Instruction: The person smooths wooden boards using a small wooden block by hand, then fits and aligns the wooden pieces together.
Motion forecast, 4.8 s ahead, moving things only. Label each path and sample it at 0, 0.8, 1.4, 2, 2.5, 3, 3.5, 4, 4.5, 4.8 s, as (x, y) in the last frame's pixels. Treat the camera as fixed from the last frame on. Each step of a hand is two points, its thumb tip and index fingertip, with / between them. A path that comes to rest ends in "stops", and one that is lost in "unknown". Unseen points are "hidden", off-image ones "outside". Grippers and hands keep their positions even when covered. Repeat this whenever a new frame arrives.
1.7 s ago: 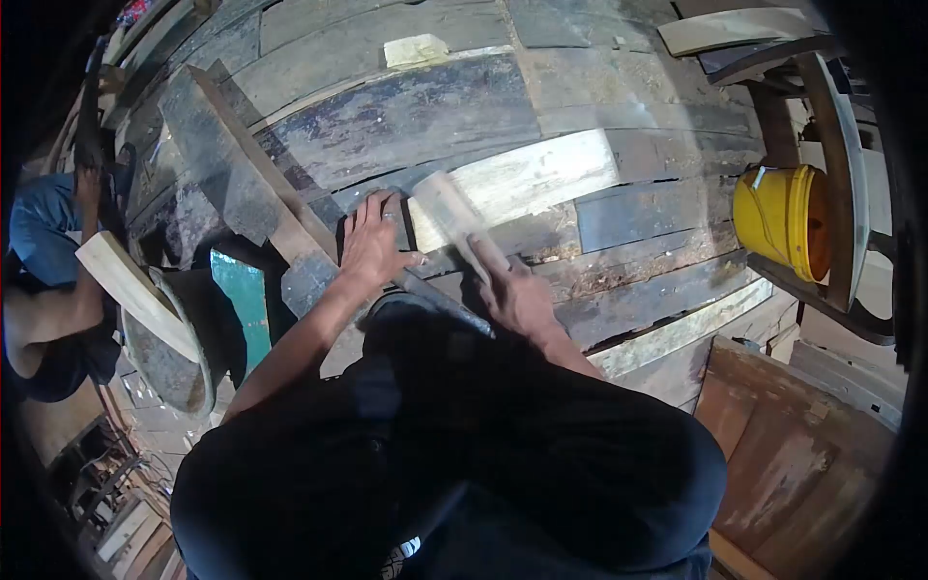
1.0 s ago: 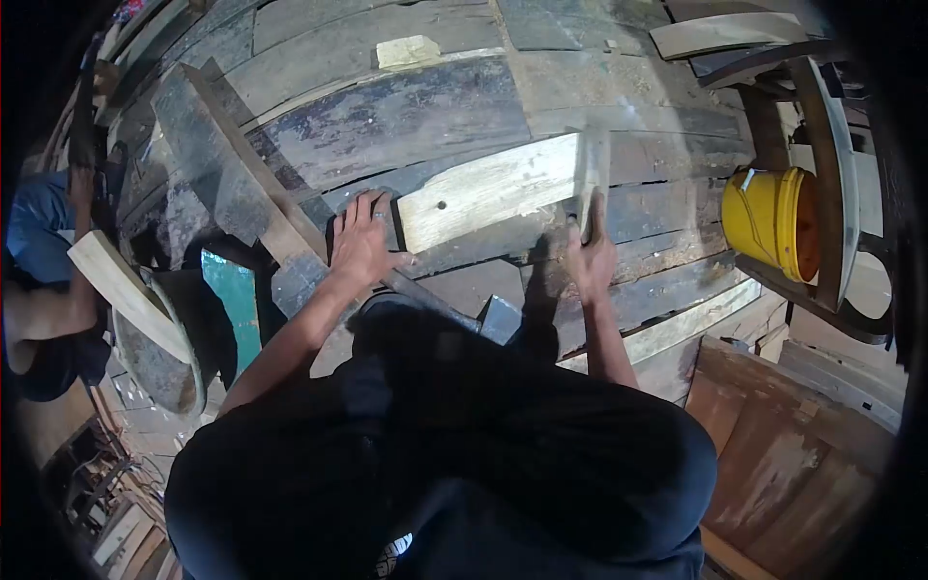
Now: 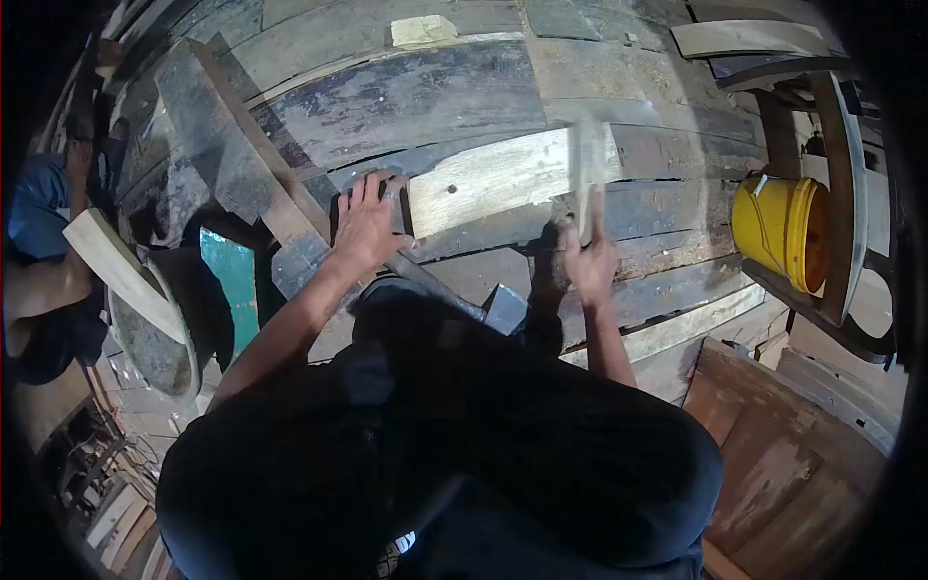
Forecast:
small wooden sanding block: (587, 180) (482, 228) (542, 200) (595, 172) (596, 179) (594, 175) (593, 167) (600, 174) (589, 172) (517, 185)
right hand: (566, 224)/(598, 186) (519, 275)/(514, 233) (536, 270)/(538, 226) (572, 213)/(605, 182) (571, 218)/(604, 190) (569, 216)/(601, 181) (568, 211)/(603, 172) (572, 216)/(605, 186) (561, 216)/(590, 179) (525, 249)/(536, 199)

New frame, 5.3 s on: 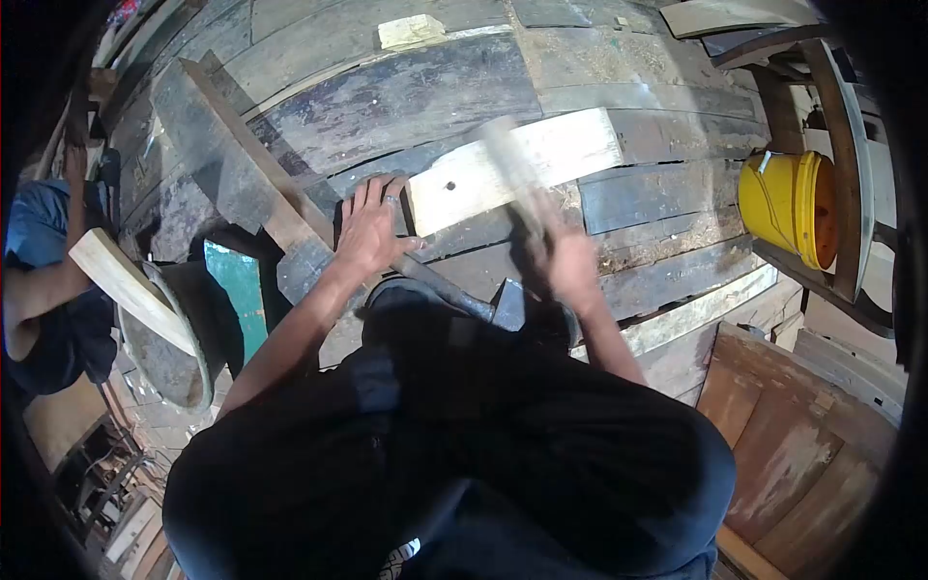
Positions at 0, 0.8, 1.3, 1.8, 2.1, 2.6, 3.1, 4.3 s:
small wooden sanding block: (521, 177) (518, 188) (502, 213) (502, 225) (612, 175) (578, 164) (608, 163) (659, 236)
pale wooden board with a dark knot: (516, 164) (516, 165) (520, 164) (523, 164) (520, 162) (512, 166) (514, 166) (569, 138)
left hand: (416, 244)/(400, 176) (414, 245)/(399, 178) (415, 242)/(408, 170) (412, 245)/(435, 192) (414, 243)/(417, 176) (417, 247)/(396, 176) (416, 246)/(394, 176) (623, 134)/(626, 65)
right hand: (529, 234)/(539, 186) (523, 247)/(533, 201) (511, 271)/(516, 226) (519, 275)/(524, 233) (592, 217)/(624, 183) (557, 213)/(585, 174) (585, 211)/(613, 175) (636, 266)/(661, 251)

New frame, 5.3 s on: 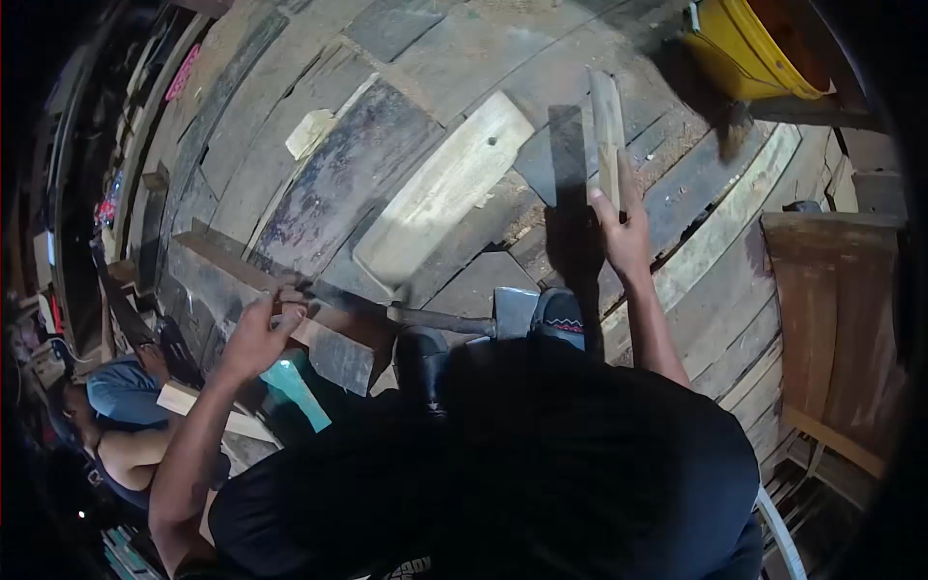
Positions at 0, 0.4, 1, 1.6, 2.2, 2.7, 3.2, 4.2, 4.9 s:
small wooden sanding block: (608, 141) (522, 150) (449, 207) (425, 263) (461, 208) (486, 179) (509, 165) (379, 229) (471, 209)
left hand: (297, 310)/(293, 287) (396, 289)/(375, 230) (405, 292)/(364, 236) (405, 296)/(362, 243) (402, 295)/(359, 242) (402, 295)/(359, 242) (399, 293)/(357, 241) (400, 294)/(379, 235) (402, 295)/(378, 236)
right hand: (595, 189)/(620, 153) (532, 208)/(540, 160) (483, 262)/(470, 221) (480, 299)/(453, 263) (509, 253)/(494, 209) (517, 235)/(505, 190) (528, 229)/(523, 181) outside (503, 270)/(483, 218)

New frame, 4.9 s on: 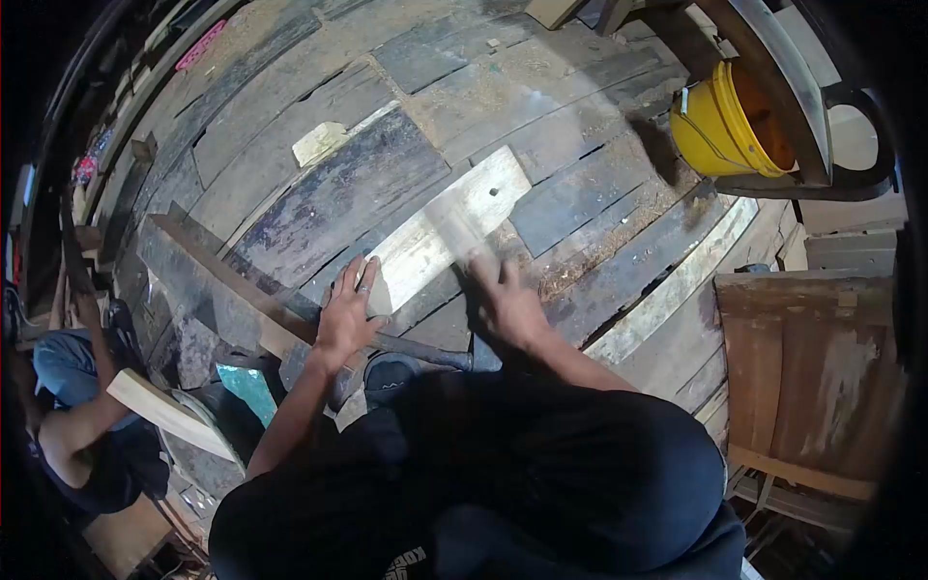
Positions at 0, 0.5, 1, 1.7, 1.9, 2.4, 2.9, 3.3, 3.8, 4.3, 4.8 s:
small wooden sanding block: (467, 246) (449, 263) (432, 261) (475, 217) (501, 200) (490, 218) (471, 228) (494, 208) (517, 191) stops
right hand: (485, 307)/(475, 257) (469, 310)/(463, 273) (460, 306)/(449, 268) (496, 267)/(492, 225) (498, 247)/(513, 204) (493, 270)/(504, 227) (488, 277)/(486, 238) (498, 255)/(506, 210) (511, 236)/(526, 194) stops

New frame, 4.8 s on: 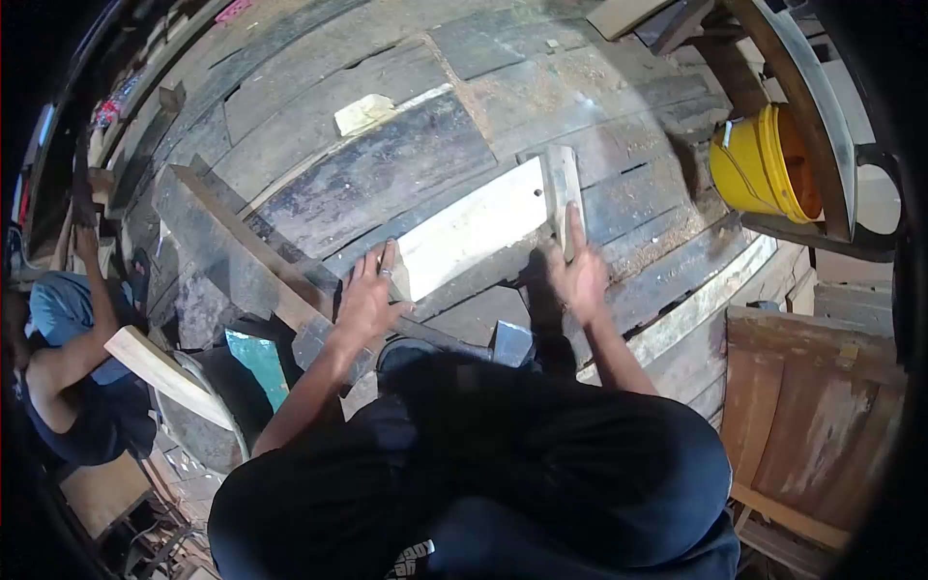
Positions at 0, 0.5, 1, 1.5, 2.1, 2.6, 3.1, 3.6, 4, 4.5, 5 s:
small wooden sanding block: (563, 200) (553, 195) (557, 189) (547, 192) (475, 249) (491, 244) (569, 192) (566, 207) (530, 249) (529, 228) (512, 253)
right hand: (548, 246)/(570, 204) (541, 241)/(560, 196) (544, 234)/(560, 187) (541, 243)/(555, 193) (492, 299)/(491, 255) (501, 293)/(507, 248) (566, 238)/(585, 198) (563, 263)/(581, 216) (544, 295)/(551, 255) (540, 276)/(552, 237) (530, 305)/(538, 261)

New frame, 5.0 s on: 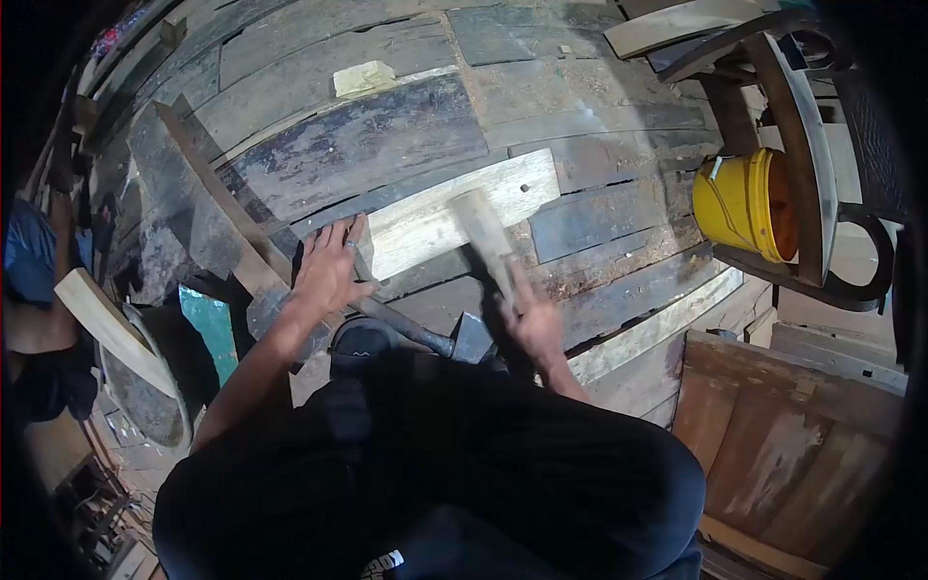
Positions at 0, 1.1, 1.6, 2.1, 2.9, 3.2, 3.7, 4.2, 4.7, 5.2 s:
small wooden sanding block: (489, 245) (495, 226) (498, 221) (491, 217) (470, 222) (524, 205) (510, 217) (512, 215) (523, 226) (523, 214)
left hand: (369, 287)/(359, 214) (368, 280)/(353, 215) (369, 278)/(354, 214) (370, 278)/(352, 213) (369, 272)/(350, 212) (370, 272)/(345, 221) (369, 273)/(342, 232) (369, 276)/(354, 217) (369, 288)/(362, 214) (372, 289)/(374, 223)
right hand: (500, 301)/(515, 257) (509, 285)/(513, 247) (503, 275)/(516, 237) (494, 271)/(509, 236) (466, 280)/(486, 237) (514, 259)/(536, 219) (512, 270)/(527, 232) (502, 277)/(509, 236) (518, 276)/(538, 238) (522, 266)/(539, 227)

